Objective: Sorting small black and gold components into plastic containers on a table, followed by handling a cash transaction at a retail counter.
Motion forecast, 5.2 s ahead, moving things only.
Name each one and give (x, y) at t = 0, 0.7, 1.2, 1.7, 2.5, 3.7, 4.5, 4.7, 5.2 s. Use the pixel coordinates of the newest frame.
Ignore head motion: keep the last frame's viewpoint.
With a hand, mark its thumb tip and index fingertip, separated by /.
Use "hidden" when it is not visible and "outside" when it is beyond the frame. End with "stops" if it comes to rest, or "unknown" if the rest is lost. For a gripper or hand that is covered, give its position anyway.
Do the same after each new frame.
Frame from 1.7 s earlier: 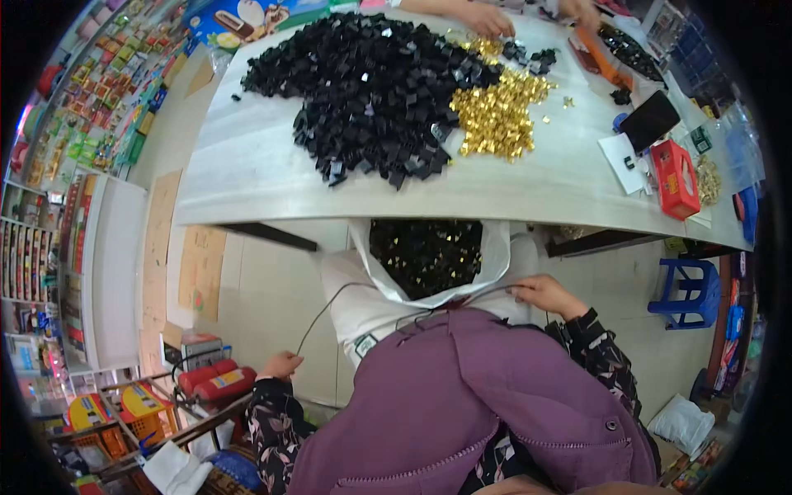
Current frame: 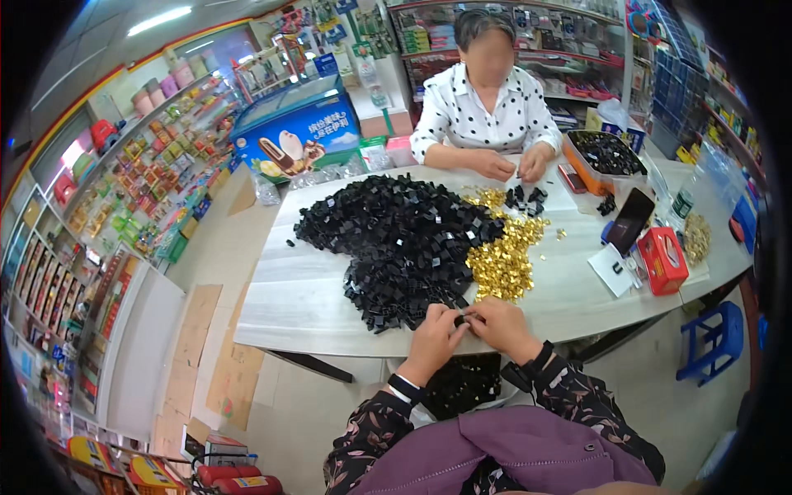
left hand: (464, 326)/(458, 314) (461, 320)/(465, 311) (469, 320)/(468, 310) (469, 323)/(471, 311) (467, 322)/(467, 309) (468, 328)/(472, 314) (470, 364)/(478, 343) (461, 323)/(465, 302) (449, 313)/(451, 311)
right hand: (470, 318)/(470, 312) (477, 321)/(478, 317) (486, 326)/(487, 321) (481, 315)/(481, 318) (482, 314)/(481, 317) (482, 317)/(483, 323) (497, 316)/(497, 319) (490, 314)/(492, 309) (494, 318)/(497, 314)

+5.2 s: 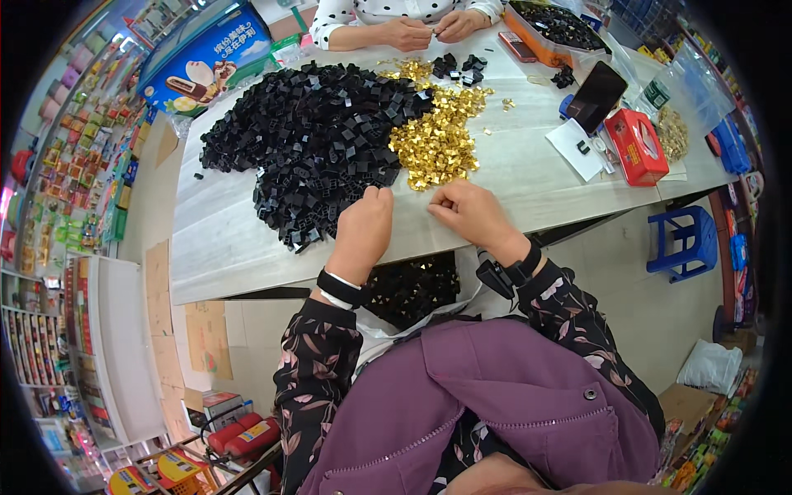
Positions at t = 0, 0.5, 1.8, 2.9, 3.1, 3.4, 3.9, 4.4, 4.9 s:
small gold metal clip: hidden hidden hidden hidden hidden hidden (441, 195) (432, 214) (434, 222)
left hand: (380, 210)/(382, 207) (419, 209)/(424, 203) (426, 224)/(428, 208) (416, 220)/(408, 195) (418, 219)/(410, 196) (419, 220)/(416, 205) (422, 221)/(421, 206) (425, 226)/(428, 211) (430, 231)/(435, 216)
right hand: (435, 209)/(439, 204) (435, 211)/(431, 211) (432, 216)/(438, 222) (453, 198)/(461, 192) (449, 198)/(457, 191) (451, 199)/(456, 192) (454, 198)/(451, 189) (440, 214)/(435, 207) (440, 221)/(447, 220)

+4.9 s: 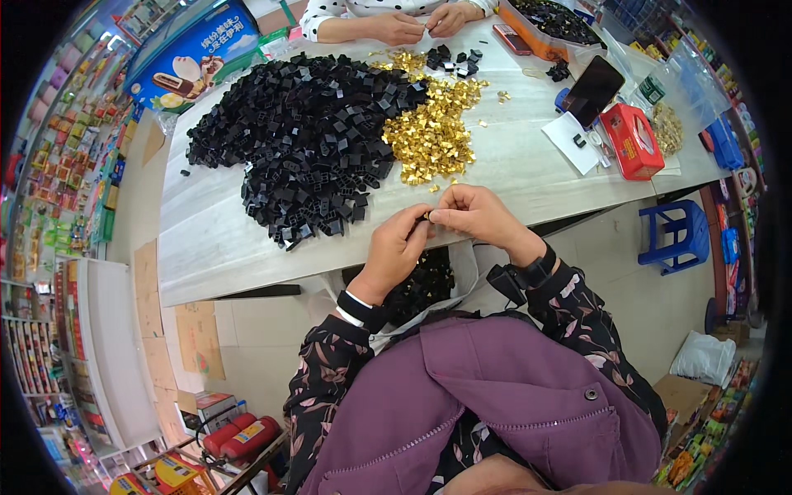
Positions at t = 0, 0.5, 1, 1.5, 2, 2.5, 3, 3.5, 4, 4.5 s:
small black plastic housing: (424, 217) (418, 210) (429, 284) hidden hidden hidden hidden hidden hidden hidden
small gold metal clip: hidden hidden hidden hidden (435, 199) (433, 204) (424, 207) (415, 210) (418, 199) (414, 204)
left hand: (425, 225)/(430, 209) (411, 217)/(422, 203) (426, 282)/(434, 278) (370, 202)/(363, 191) (427, 207)/(428, 203) (429, 218)/(429, 205) (429, 222)/(436, 206) (429, 212)/(422, 200) (427, 211)/(426, 196) (421, 214)/(423, 198)
right hand: (436, 215)/(443, 213) (443, 199)/(437, 208) (441, 193)/(442, 185) (441, 195)/(445, 188) (449, 198)/(439, 191) (441, 205)/(436, 200) (438, 214)/(445, 219) (454, 186)/(460, 180) (463, 185)/(466, 184) (437, 201)/(437, 208)

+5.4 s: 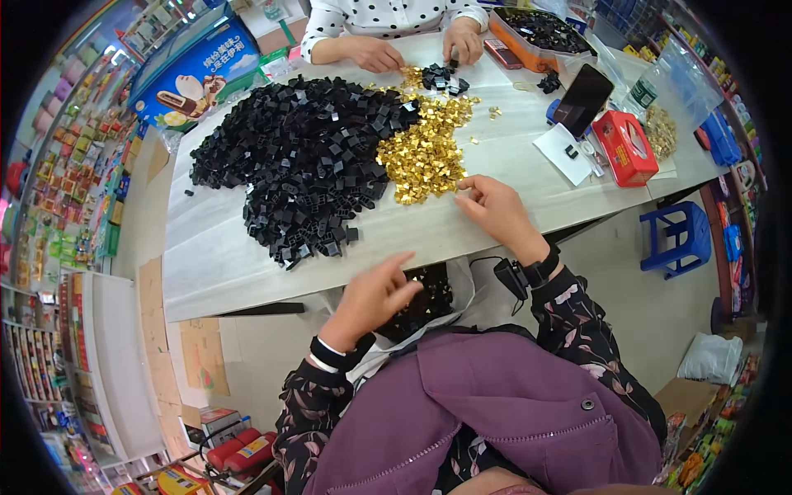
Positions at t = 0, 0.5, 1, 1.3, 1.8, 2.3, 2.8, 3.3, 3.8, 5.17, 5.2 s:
small black plastic housing: hidden (391, 227) (416, 223) (417, 226) (424, 233) (400, 220) (405, 214) (416, 219) (418, 219) (435, 230) (437, 230)
small gold metal clip: hidden (450, 201) (425, 220) (429, 221) (418, 220) (408, 218) (405, 219) (414, 216) (417, 217) hidden hidden
left hand: (407, 283)/(408, 261) (388, 236)/(388, 219) (423, 231)/(422, 215) (424, 233)/(422, 219) (427, 240)/(430, 224) (412, 228)/(408, 213) (411, 226)/(406, 207) (417, 228)/(417, 215) (418, 228)/(418, 213) (434, 238)/(435, 222) (435, 238)/(436, 222)
right hand: (463, 197)/(466, 191) (460, 206)/(462, 200) (434, 219)/(432, 222) (438, 218)/(438, 224) (436, 230)/(441, 234) (450, 203)/(453, 195) (462, 205)/(462, 199) (454, 201)/(455, 196) (443, 210)/(438, 201) (442, 226)/(449, 232) (443, 225)/(450, 231)

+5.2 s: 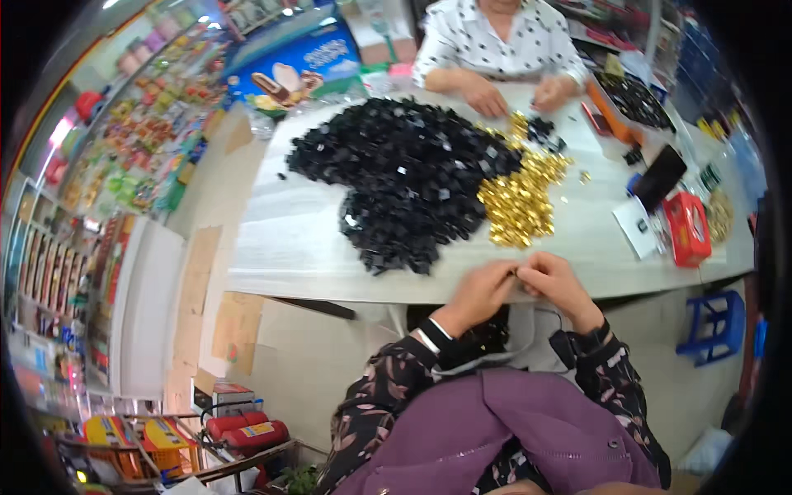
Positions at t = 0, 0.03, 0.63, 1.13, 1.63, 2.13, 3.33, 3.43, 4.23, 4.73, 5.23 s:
small black plastic housing: (514, 271) (516, 272) (510, 270) (496, 299) hidden hidden hidden hidden hidden hidden hidden
small black plastic housing: hidden hidden hidden hidden hidden (445, 260) (496, 248) (498, 252) (499, 260) (503, 267) (491, 259)
left hand: (511, 279)/(515, 264) (512, 278)/(517, 264) (509, 276)/(515, 261) (494, 309)/(500, 296) (440, 273)/(434, 256) (445, 270)/(438, 254) (499, 257)/(501, 245) (501, 259)/(504, 249) (501, 268)/(505, 252) (502, 274)/(510, 259) (500, 266)/(496, 252)
right hand: (521, 269)/(525, 275) (523, 269)/(526, 275) (518, 265)/(522, 271) (517, 249)/(521, 249) (519, 248)/(523, 243) (523, 252)/(528, 246) (532, 246)/(534, 242) (532, 247)/(534, 241) (520, 254)/(519, 261) (513, 267)/(515, 273) (523, 243)/(530, 240)

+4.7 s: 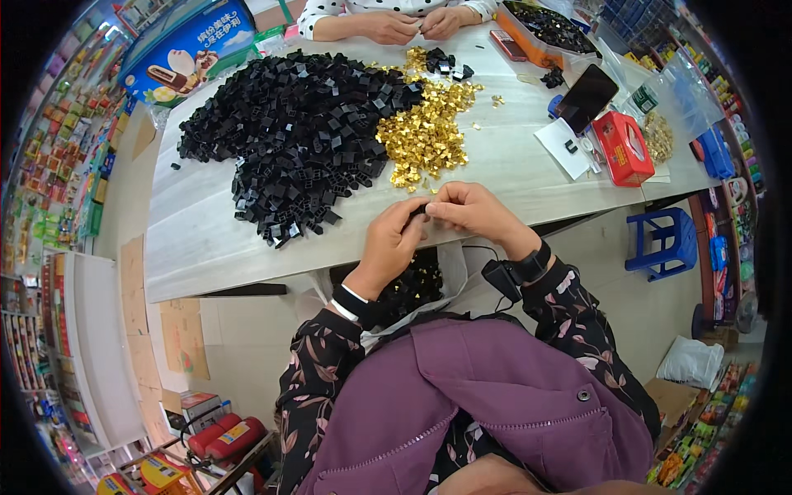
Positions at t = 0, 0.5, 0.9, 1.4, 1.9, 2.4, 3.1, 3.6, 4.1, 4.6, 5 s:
small black plastic housing: (420, 210) (404, 204) (420, 208) (423, 208) (419, 209) (422, 246) hidden hidden hidden hidden hidden
left hand: (420, 218)/(427, 201) (416, 210)/(409, 195) (423, 216)/(422, 199) (425, 221)/(430, 204) (417, 219)/(421, 203) (411, 243)/(425, 235) (381, 202)/(383, 182) (359, 194)/(363, 183) (402, 230)/(399, 217) (414, 229)/(418, 214) (418, 232)/(424, 217)
right hand: (431, 209)/(434, 214) (439, 181)/(447, 177) (438, 202)/(440, 208) (436, 203)/(436, 210) (426, 207)/(430, 214) (454, 189)/(455, 186) (444, 200)/(452, 196) (450, 208)/(456, 204) (438, 215)/(437, 211) (433, 220)/(425, 211) (432, 225)/(436, 224)

